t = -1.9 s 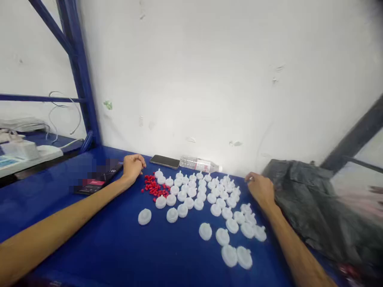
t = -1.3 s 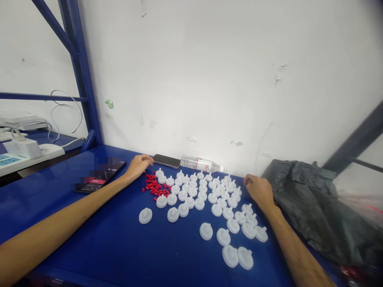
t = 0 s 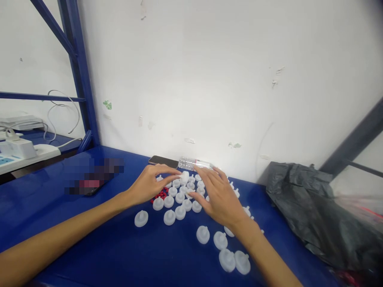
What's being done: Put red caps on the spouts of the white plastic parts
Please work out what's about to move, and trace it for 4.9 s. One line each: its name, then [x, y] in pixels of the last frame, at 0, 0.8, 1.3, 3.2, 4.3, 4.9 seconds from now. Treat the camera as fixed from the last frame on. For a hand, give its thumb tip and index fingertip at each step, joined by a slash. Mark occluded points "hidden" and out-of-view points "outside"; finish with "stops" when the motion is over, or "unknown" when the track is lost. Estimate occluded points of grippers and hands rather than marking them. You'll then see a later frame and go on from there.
white plastic spouted part: [185, 176] [198, 185] [198, 184] [191, 187] [246, 200] [246, 200]
white plastic spouted part: [160, 179] [160, 179] [160, 179] hidden [167, 171] [188, 186]
small red cap: hidden hidden [166, 167] [184, 184] [250, 195] [250, 195]
left hand: [180, 177]/[179, 175] [157, 171]/[155, 168] [168, 169]/[166, 165] [180, 184]/[179, 181] [169, 170]/[166, 168] [180, 181]/[178, 178]
right hand: [189, 191]/[191, 167] [195, 187]/[192, 178] [196, 187]/[192, 175] [193, 192]/[187, 179] [242, 176]/[245, 175] [190, 195]/[190, 182]

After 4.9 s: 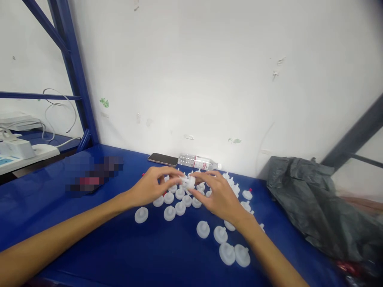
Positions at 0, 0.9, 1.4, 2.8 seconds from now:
white plastic spouted part: [188, 183] [198, 183] [190, 186] [188, 189]
left hand: [180, 178]/[178, 175] [162, 166]/[161, 162] [183, 179]/[179, 179] [182, 195]/[181, 190]
right hand: [189, 191]/[190, 178] [195, 188]/[195, 178] [190, 192]/[190, 181] [188, 197]/[181, 181]

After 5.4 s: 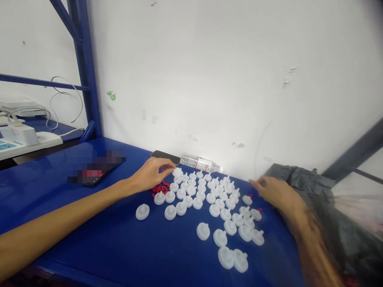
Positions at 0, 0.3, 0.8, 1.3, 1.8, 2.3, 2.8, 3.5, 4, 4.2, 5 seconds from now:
white plastic spouted part: [177, 172] [191, 183] [204, 187] [204, 188] [203, 189] [196, 188] [194, 189] [245, 176] [254, 194] stops
small red cap: hidden hidden hidden hidden hidden [188, 185] [185, 188] [235, 166] hidden hidden hidden
left hand: [177, 172]/[175, 169] [184, 182]/[181, 181] [160, 167]/[159, 161] [151, 171]/[150, 166] [154, 167]/[154, 161] [184, 190]/[186, 186] [184, 193]/[183, 190] [165, 166]/[164, 160] [158, 171]/[157, 166] [154, 170]/[152, 164] [153, 174]/[151, 167]
right hand: [245, 179]/[250, 183] [194, 188]/[198, 170] [198, 189]/[197, 178] [196, 191]/[196, 181] [195, 193]/[194, 183] [192, 194]/[190, 181] [189, 197]/[185, 182] [232, 169]/[232, 167] [250, 187]/[253, 185] [249, 184]/[253, 183] [239, 180]/[245, 178]

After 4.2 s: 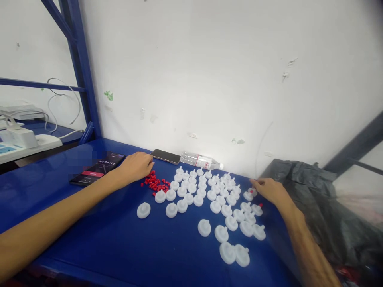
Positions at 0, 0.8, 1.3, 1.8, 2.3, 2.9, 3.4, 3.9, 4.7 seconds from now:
white plastic spouted part: [160, 197] [160, 197] [160, 197] [160, 197] [160, 197] [160, 197] [168, 192] [176, 190] [188, 187]
left hand: [154, 169]/[152, 163] [154, 173]/[152, 166] [164, 168]/[161, 164] [173, 185]/[166, 186] [167, 190]/[164, 190] [167, 194]/[163, 193] [172, 187]/[166, 188] unknown
right hand: [250, 180]/[254, 179] [239, 177]/[245, 175] [240, 172]/[244, 176] [243, 170]/[241, 178] [241, 170]/[240, 178] [239, 171]/[239, 179] [234, 170]/[233, 178] [185, 197]/[186, 178] [190, 192]/[184, 182]

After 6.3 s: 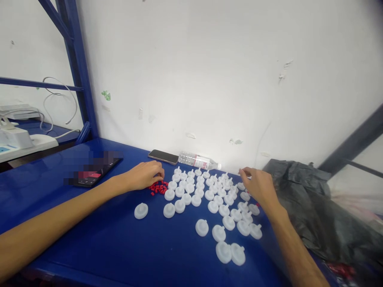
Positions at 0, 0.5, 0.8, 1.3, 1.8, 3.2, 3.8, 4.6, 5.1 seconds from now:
white plastic spouted part: [172, 185] [172, 185] [172, 185] [172, 185] [183, 179] [194, 185] stops
left hand: [164, 182]/[163, 177] [166, 178]/[164, 173] [167, 180]/[166, 175] [171, 185]/[173, 178] [182, 179]/[179, 178] [169, 181]/[169, 175] [170, 181]/[170, 176] [167, 184]/[166, 179] [168, 182]/[169, 176]
right hand: [237, 175]/[241, 173] [231, 174]/[236, 173] [230, 174]/[235, 174] [226, 174]/[231, 174] [206, 179]/[205, 168] [193, 188]/[191, 180] stops

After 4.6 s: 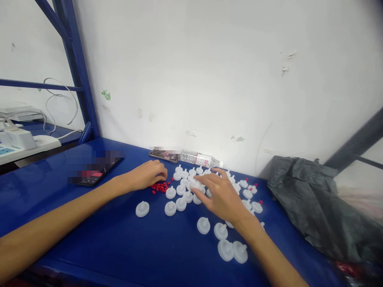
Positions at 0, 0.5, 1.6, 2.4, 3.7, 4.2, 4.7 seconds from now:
white plastic spouted part: [195, 184] [195, 184] [193, 185] [190, 184] [259, 169] [260, 186] [262, 203]
small red cap: hidden hidden [169, 169] [183, 181] [253, 166] [260, 182] [267, 198]
left hand: [167, 182]/[167, 177] [169, 180]/[169, 175] [172, 176]/[170, 173] [185, 186]/[184, 184] [169, 178]/[170, 171] [167, 174]/[167, 167] [165, 173]/[165, 167]
right hand: [193, 188]/[191, 180] [192, 188]/[191, 180] [191, 190]/[191, 182] [191, 189]/[186, 176] [247, 164]/[250, 159] unknown

